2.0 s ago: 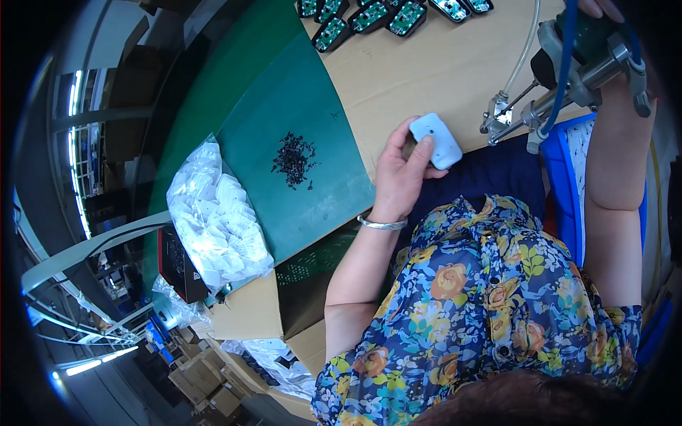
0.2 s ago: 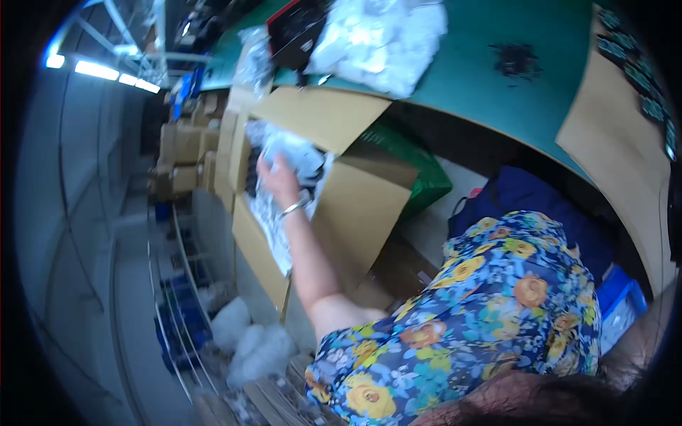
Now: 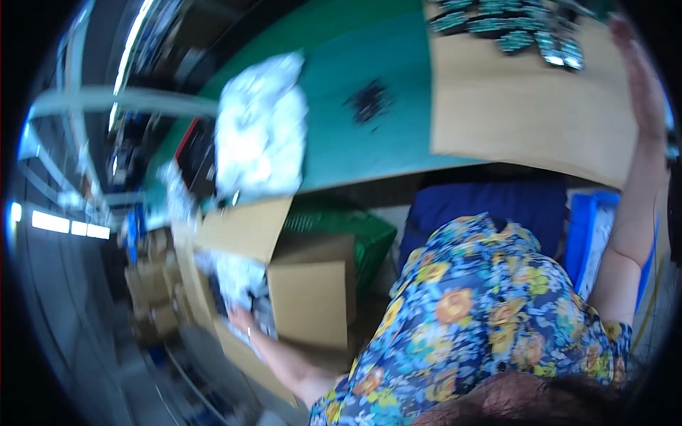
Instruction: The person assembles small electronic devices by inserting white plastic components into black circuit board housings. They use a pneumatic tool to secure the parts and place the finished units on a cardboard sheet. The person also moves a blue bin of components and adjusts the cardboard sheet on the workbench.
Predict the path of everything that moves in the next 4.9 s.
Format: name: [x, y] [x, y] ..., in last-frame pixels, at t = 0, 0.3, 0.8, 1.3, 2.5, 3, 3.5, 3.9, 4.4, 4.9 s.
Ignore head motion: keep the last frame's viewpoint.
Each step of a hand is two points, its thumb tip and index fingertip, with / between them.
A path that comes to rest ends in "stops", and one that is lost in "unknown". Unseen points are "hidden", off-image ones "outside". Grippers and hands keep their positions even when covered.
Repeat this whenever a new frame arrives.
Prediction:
black circuit board housing: hidden hidden [483, 36] [515, 162] [557, 217] [556, 205] [565, 166] [568, 190] stops
white plastic cover: hidden hidden hidden hidden [571, 257] [580, 206] [569, 192] [577, 188] hidden hidden
left hand: [233, 314]/[228, 317] [233, 226]/[218, 225] [491, 52]/[479, 24] [525, 169]/[511, 135] [564, 224]/[563, 216] [571, 205]/[565, 199] [562, 178]/[562, 150] [560, 197]/[577, 175] [559, 200]/[577, 179] [556, 202]/[576, 173]

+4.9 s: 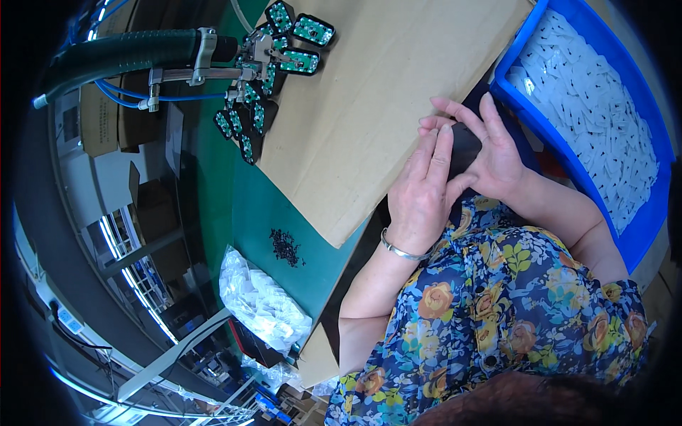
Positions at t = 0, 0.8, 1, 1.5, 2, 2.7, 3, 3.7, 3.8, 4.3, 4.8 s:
black circuit board housing: [461, 149] [370, 180] [366, 192] [359, 211] [372, 195] [372, 194] [369, 193] [364, 186] [359, 188] [354, 187] [357, 193]
white plastic cover: hidden [382, 188] [374, 197] [363, 208] [374, 193] [374, 192] [370, 191] [365, 184] [360, 186] [356, 185] [360, 190]
green pneumatic screwdriver: [144, 50] [164, 61] [169, 64] [186, 73] [166, 223] [178, 247] [188, 234] [174, 295] [185, 283] [178, 305] [180, 274]
left hand: [464, 172]/[447, 128] [407, 177]/[381, 142] [401, 176]/[378, 146] [384, 183]/[368, 160] [392, 172]/[380, 148] [400, 168]/[389, 146] [395, 164]/[388, 143] [376, 170]/[378, 147] [373, 169]/[378, 146] [366, 169]/[374, 146] [370, 179]/[367, 158]
right hand: [486, 96]/[434, 106] [423, 179]/[401, 135] [417, 175]/[394, 126] [85, 38]/[102, 12] unknown

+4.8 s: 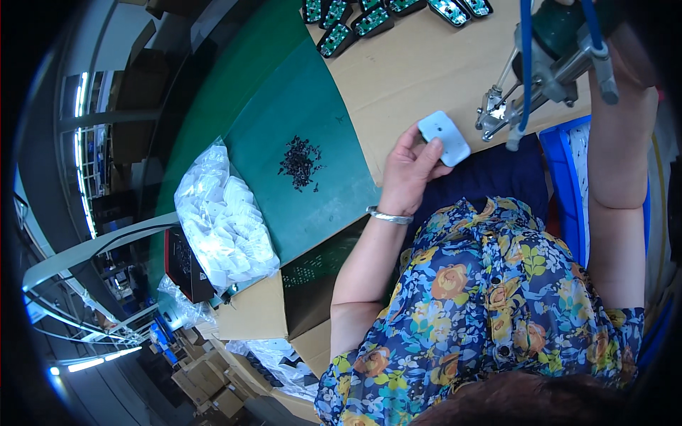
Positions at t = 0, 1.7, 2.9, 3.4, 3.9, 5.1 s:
black circuit board housing: [440, 140] [241, 157] [238, 170] stops
white plastic cover: [444, 138] [243, 156] [236, 170] stops
green pneumatic screwdriver: [561, 35] outside hidden hidden hidden hidden
large cardboard sheet: [439, 69] [439, 69] [439, 69] [473, 48] [466, 50] [444, 60]
left hand: [438, 139]/[434, 122] [242, 148]/[235, 146] [365, 125]/[346, 103] [427, 158]/[421, 119] [424, 147]/[421, 118] [416, 169]/[412, 144]

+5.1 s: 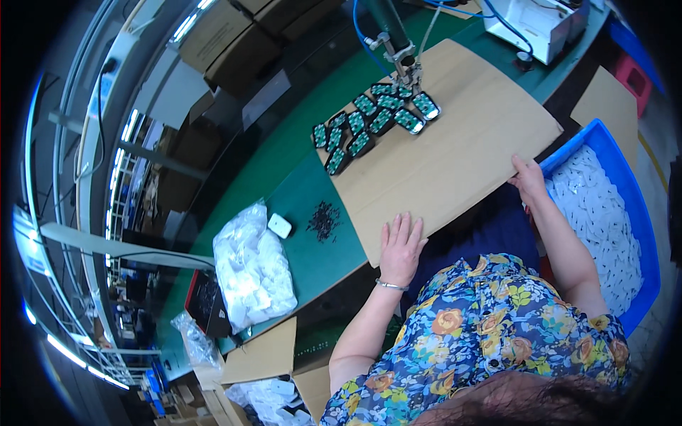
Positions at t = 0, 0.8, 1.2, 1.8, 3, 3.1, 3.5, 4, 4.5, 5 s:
large cardboard sheet: [439, 149] [436, 153] [444, 160] [456, 160] [470, 183] [473, 183] [480, 182] [477, 186] [472, 188] [479, 188]
pile of black circuit board housings: [364, 122] [364, 122] [364, 122] [364, 122] [355, 165] [354, 165] [340, 170] stops
black circuit board housing: [426, 106] [426, 106] [426, 106] [426, 106] [426, 106] [426, 106] [426, 106] [426, 106] [424, 106] [391, 111]
left hand: [422, 242]/[419, 221] [420, 244]/[415, 224] [423, 255]/[422, 232] [447, 186]/[437, 158] [423, 129]/[426, 119] [417, 127]/[420, 116] [390, 131]/[391, 120] [431, 127]/[417, 106] [435, 111]/[410, 100] [401, 113]/[379, 102]
right hand: [513, 155]/[508, 154] [513, 180]/[510, 193] [539, 171]/[534, 182] [502, 190]/[496, 188] [533, 220]/[527, 216] [536, 219]/[530, 214] [539, 220]/[533, 215] [535, 227]/[530, 221] [527, 239]/[521, 233] [533, 248]/[529, 237]

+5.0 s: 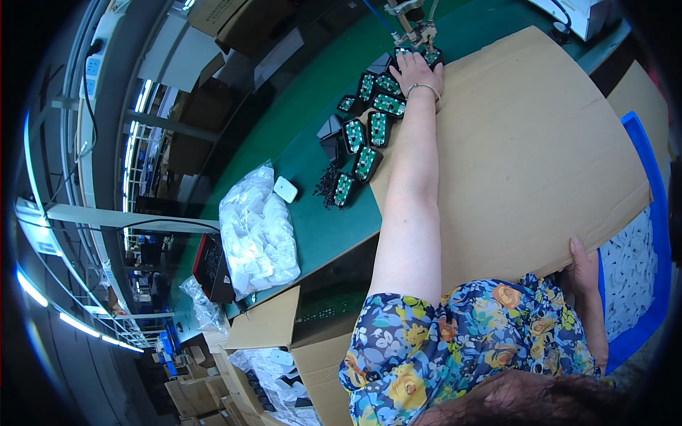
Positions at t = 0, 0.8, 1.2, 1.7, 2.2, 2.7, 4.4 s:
large cardboard sheet: [517, 160] [532, 167] [552, 161] [569, 161] [576, 196] hidden hidden
black circuit board housing: [432, 58] [424, 59] [421, 61] [429, 54] [411, 67] stops
left hand: [440, 66]/[414, 52] [437, 65]/[414, 51] [437, 63]/[416, 47] [438, 59]/[420, 45] [447, 69]/[434, 60] [468, 77]/[462, 65] [472, 203]/[476, 176]
right hand: [576, 238]/[571, 224] [621, 214]/[614, 200] [649, 226]/[642, 209] [668, 202]/[657, 187] [671, 185]/[660, 175] unknown

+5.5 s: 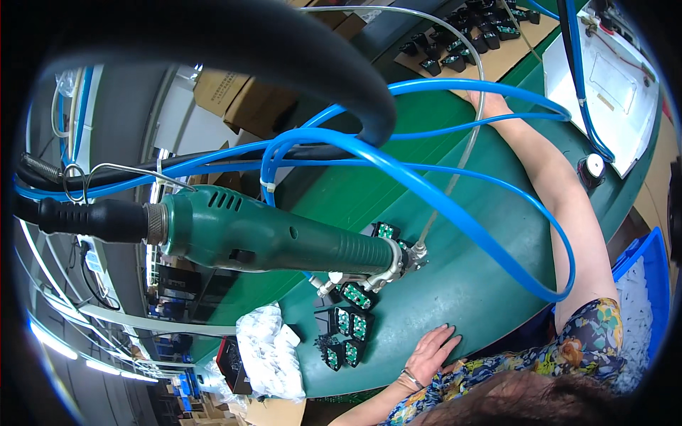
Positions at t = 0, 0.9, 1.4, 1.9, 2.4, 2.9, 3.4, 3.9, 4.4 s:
cardboard sheet loaded with housings: [474, 45] [473, 72] [483, 105] [482, 107] [528, 131] [500, 125] [506, 123] [508, 125] [500, 129]
left hand: [450, 361]/[457, 336] [464, 354]/[460, 332] [462, 318]/[462, 311] [385, 140]/[383, 135] [410, 114]/[403, 121] [404, 156]/[394, 154] [425, 165]/[407, 163] [423, 170]/[412, 170] [412, 160]/[407, 160]
right hand: [469, 95]/[469, 90] [496, 142]/[500, 138] [524, 179]/[530, 178] [539, 194]/[544, 190] [547, 198]/[552, 197] [560, 212]/[563, 207] [555, 219]/[561, 194] [560, 232]/[566, 205] [564, 233]/[569, 207]

